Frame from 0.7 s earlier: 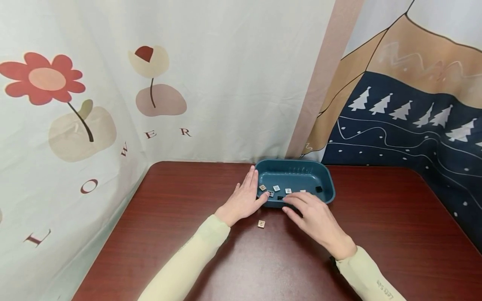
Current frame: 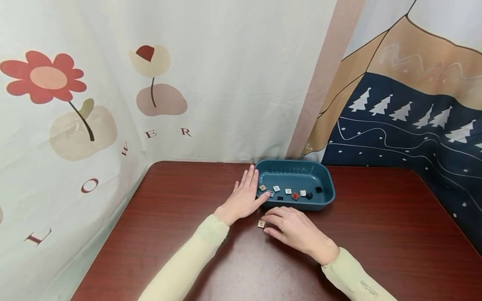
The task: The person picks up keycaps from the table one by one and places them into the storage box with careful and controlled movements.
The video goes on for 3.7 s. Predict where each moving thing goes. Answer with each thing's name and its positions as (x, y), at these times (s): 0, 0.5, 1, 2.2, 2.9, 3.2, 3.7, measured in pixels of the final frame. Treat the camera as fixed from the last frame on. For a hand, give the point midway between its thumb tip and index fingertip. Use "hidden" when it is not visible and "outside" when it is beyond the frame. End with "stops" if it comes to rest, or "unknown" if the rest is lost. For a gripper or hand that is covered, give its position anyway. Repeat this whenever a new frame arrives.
left hand: (256, 181) (245, 178) (233, 181) (245, 186) unknown
right hand: (257, 227) (251, 228) (250, 230) (269, 223) (285, 200) (288, 192) unknown

